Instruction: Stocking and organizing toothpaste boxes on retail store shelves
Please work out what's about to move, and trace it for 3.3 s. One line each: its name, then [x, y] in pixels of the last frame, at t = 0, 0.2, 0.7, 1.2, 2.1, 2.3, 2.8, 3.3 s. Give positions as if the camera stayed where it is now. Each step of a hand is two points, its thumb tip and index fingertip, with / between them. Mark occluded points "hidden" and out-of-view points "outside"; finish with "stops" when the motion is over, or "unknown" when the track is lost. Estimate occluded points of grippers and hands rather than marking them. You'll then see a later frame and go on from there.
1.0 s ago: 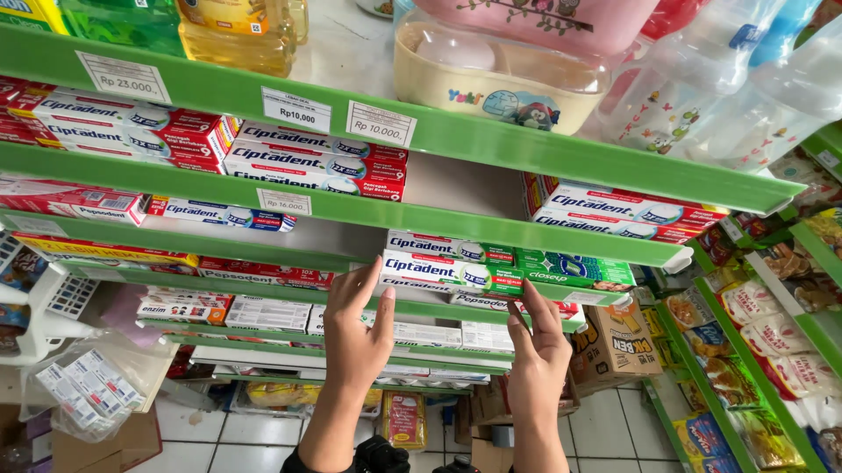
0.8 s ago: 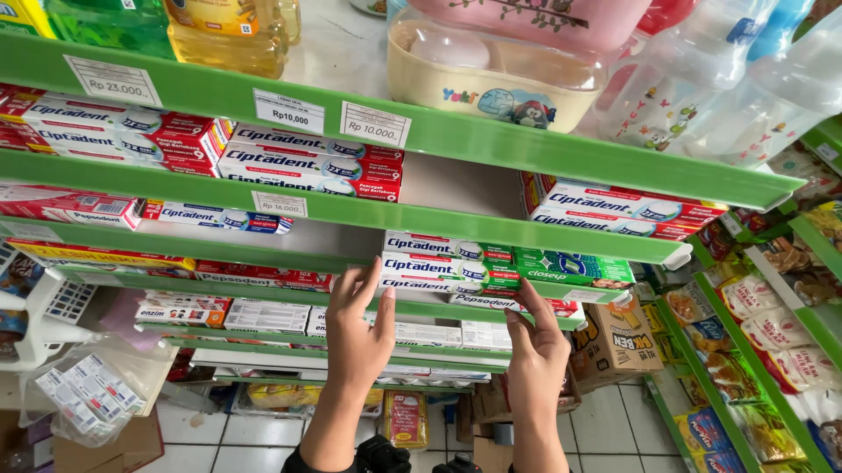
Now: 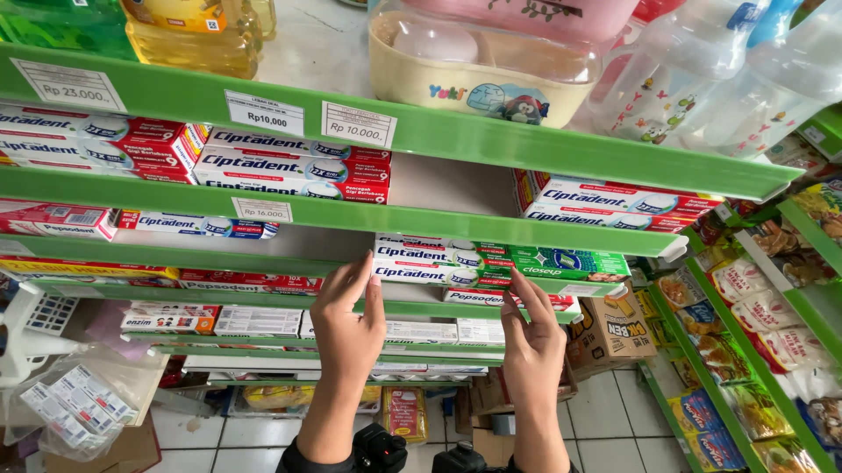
right hand: [506, 303]/[515, 268] [502, 304]/[510, 268] [501, 299]/[510, 261] [496, 294]/[509, 256] [487, 298]/[506, 255] [489, 301]/[507, 256] [492, 304]/[509, 256] [496, 308]/[509, 260]

